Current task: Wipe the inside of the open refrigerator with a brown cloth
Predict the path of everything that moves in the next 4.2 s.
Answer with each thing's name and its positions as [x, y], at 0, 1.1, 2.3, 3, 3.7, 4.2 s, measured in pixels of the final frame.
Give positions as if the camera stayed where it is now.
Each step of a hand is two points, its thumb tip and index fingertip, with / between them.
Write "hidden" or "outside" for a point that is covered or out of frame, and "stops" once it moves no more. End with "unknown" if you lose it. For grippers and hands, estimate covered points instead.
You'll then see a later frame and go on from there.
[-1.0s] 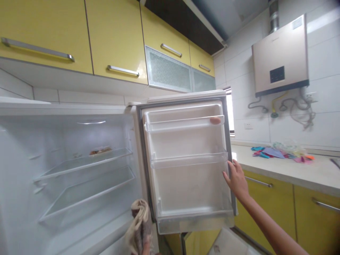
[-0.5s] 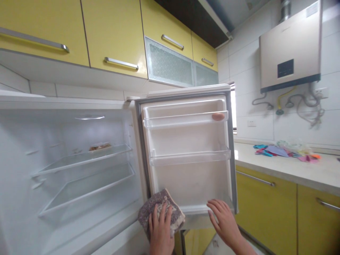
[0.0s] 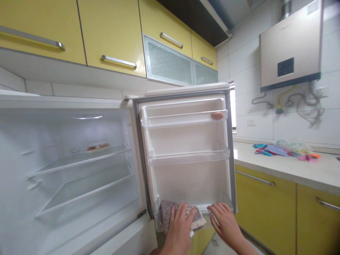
brown patterned cloth: [181, 216] [179, 217] [179, 219] [184, 215] [222, 214] hidden
left hand: [183, 231]/[191, 209] [180, 227]/[177, 218] [179, 229]/[178, 216] [178, 222]/[179, 218] [220, 225]/[217, 215] unknown
right hand: [212, 215]/[207, 211] [225, 216]/[218, 200] [218, 218]/[213, 209] [216, 215]/[216, 215] [234, 205]/[229, 191] [221, 211]/[216, 201]

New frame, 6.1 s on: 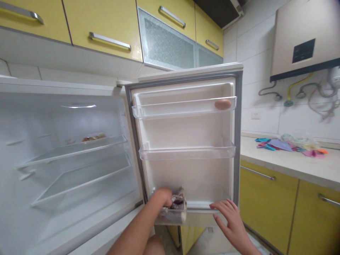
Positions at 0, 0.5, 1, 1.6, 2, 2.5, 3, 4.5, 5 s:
brown patterned cloth: [201, 204] [184, 208] [216, 207] [174, 178] [167, 188] [167, 176] [212, 181] [200, 173] [214, 180]
right hand: [213, 216]/[210, 209] [214, 216]/[210, 208] [217, 226]/[209, 214] [217, 224]/[210, 213] [218, 223]/[211, 214] [217, 222]/[210, 213] [217, 222]/[209, 212] [218, 225]/[208, 212] unknown

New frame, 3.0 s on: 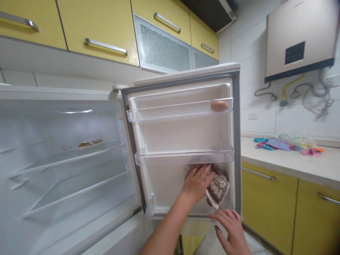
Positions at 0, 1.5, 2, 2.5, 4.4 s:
brown patterned cloth: [211, 184] [199, 177] [214, 183] [177, 190] [209, 200]
left hand: [207, 184]/[215, 175] [198, 186]/[201, 164] [216, 188]/[221, 182] [181, 196]/[185, 195] [212, 210]/[208, 210]

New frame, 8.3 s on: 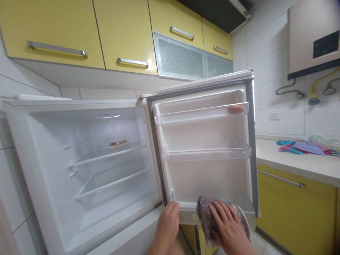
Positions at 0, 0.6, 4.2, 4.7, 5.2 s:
brown patterned cloth: [220, 221] [199, 218] hidden hidden [225, 168]
left hand: [178, 213]/[183, 207] [165, 221]/[175, 207] [174, 234]/[175, 208] [173, 236]/[175, 207] [159, 194]/[160, 181]
right hand: [215, 224]/[209, 206] [191, 217]/[190, 204] unknown

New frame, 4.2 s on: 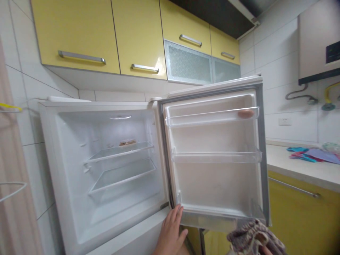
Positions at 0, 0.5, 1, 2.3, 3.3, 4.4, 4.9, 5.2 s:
brown patterned cloth: hidden hidden [234, 170] [259, 163] [200, 155] [219, 160] [188, 167] [238, 163]
left hand: [182, 233]/[182, 208] [180, 235]/[182, 207] [167, 192]/[168, 181] [167, 168]/[176, 154] [173, 159]/[175, 151] [175, 171]/[182, 153] [181, 163]/[179, 151] [178, 167]/[178, 153]

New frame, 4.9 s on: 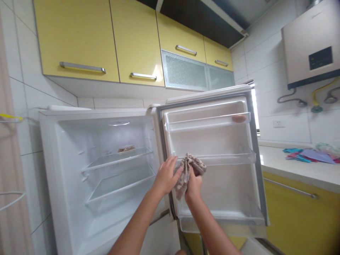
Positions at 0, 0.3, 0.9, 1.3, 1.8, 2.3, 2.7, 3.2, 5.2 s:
brown patterned cloth: [189, 171] [237, 166] [234, 146] [192, 156] [196, 158] [207, 159] [215, 159] [186, 157] [201, 145]
left hand: [181, 168]/[179, 156] [178, 171]/[178, 157] [176, 175]/[177, 158] [175, 175]/[177, 158] [173, 175]/[176, 159] [169, 176]/[175, 159] [171, 176]/[174, 158] [174, 174]/[175, 157] [208, 139]/[201, 132]
right hand: [189, 164]/[189, 165] [227, 161]/[243, 164] [226, 149]/[222, 142] [192, 159]/[187, 157] [197, 159]/[194, 160] unknown

